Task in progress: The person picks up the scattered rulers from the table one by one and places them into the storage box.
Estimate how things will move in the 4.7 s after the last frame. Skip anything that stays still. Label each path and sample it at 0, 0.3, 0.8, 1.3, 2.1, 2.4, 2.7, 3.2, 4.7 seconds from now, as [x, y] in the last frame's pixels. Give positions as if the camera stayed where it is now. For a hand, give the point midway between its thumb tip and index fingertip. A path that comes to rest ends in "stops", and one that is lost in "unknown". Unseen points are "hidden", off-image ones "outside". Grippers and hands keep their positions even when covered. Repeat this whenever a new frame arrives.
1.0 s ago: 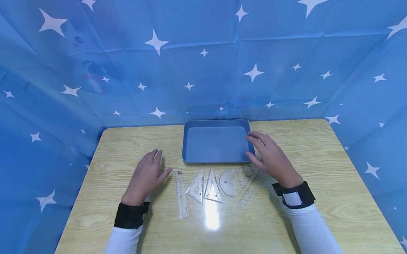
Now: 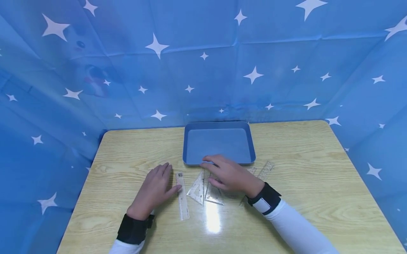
short clear straight ruler: [182, 197] [182, 197] [182, 197] [180, 195] [176, 190] [175, 187] stops
left hand: [176, 175] [179, 181] [183, 186] [182, 187] [180, 188] [177, 192] [175, 191] [170, 187] [172, 188]
right hand: [203, 171] [195, 174] [187, 178] [184, 184] [184, 187] [184, 187] [185, 188] [185, 184] [186, 174]

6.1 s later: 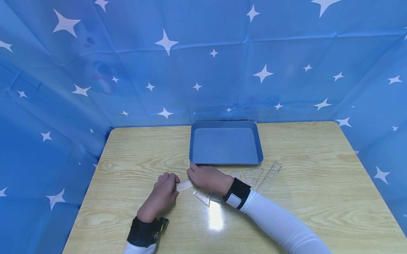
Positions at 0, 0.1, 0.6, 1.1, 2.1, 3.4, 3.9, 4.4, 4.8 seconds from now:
short clear straight ruler: [184, 186] [184, 186] [183, 186] [183, 186] [191, 175] [220, 154] [222, 155] stops
left hand: [178, 187] [178, 187] [176, 185] [176, 182] [186, 177] [209, 153] [212, 154] stops
right hand: [192, 173] [192, 173] [192, 173] [191, 175] [203, 166] [230, 154] stops

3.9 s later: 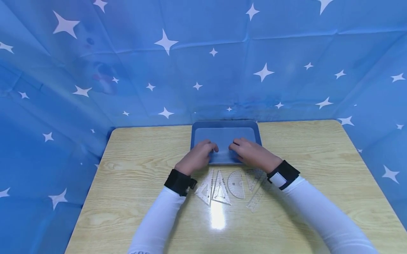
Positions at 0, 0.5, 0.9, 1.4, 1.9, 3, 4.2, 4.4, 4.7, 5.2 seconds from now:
clear 45-degree set square: [205, 190] [205, 190] [205, 190] [205, 190] [205, 190] [205, 190] [202, 188] [201, 187] [199, 185] [198, 183]
left hand: [212, 153] [213, 155] [213, 156] [215, 154] [213, 150] [207, 172] [202, 187] [200, 185] [199, 183] [196, 186]
right hand: [232, 153] [233, 154] [234, 154] [237, 150] [241, 147] [239, 162] [209, 185] stops

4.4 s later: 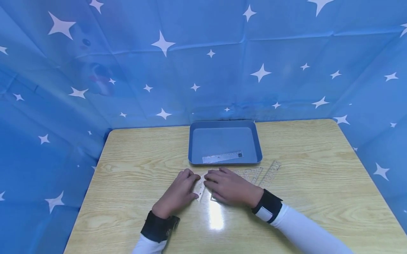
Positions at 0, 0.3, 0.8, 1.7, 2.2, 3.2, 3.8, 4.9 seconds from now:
clear 45-degree set square: [200, 187] [198, 185] [198, 183] [197, 182] [197, 183] [197, 182] [197, 180] [204, 159]
left hand: [199, 186] [197, 184] [195, 187] [192, 185] [193, 185] [190, 180] [192, 175] [201, 161]
right hand: [206, 187] [206, 186] [205, 186] [207, 176] [206, 174] [206, 175] [208, 173] [211, 155]

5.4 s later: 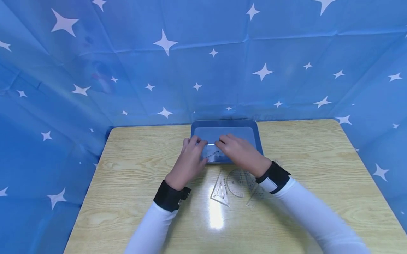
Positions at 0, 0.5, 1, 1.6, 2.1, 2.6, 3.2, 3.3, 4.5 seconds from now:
clear 45-degree set square: [210, 150] [212, 142] [213, 137] [213, 137] [212, 137] [212, 138] [211, 137] [210, 140] [210, 140]
left hand: [206, 150] [209, 143] [209, 141] [210, 138] [207, 140] [209, 142] [210, 139] [211, 136] [221, 171]
right hand: [218, 146] [222, 136] [221, 133] [218, 132] [220, 132] [223, 134] [231, 138] [233, 139] [235, 165]

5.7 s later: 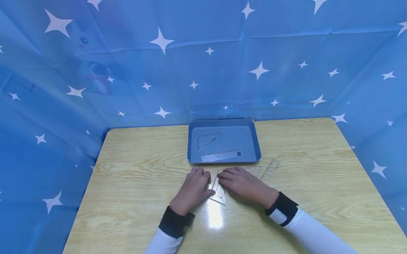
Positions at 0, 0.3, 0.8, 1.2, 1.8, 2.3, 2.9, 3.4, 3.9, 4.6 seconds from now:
clear narrow 30-60 set square: [219, 191] [213, 190] [208, 187] [206, 181] stops
left hand: [211, 188] [205, 185] [199, 180] [200, 185] [199, 182] [199, 180] [197, 179] stops
right hand: [220, 181] [218, 181] [216, 180] [214, 179] [212, 178] [211, 177] [212, 178] [212, 179] [211, 177] [210, 174]

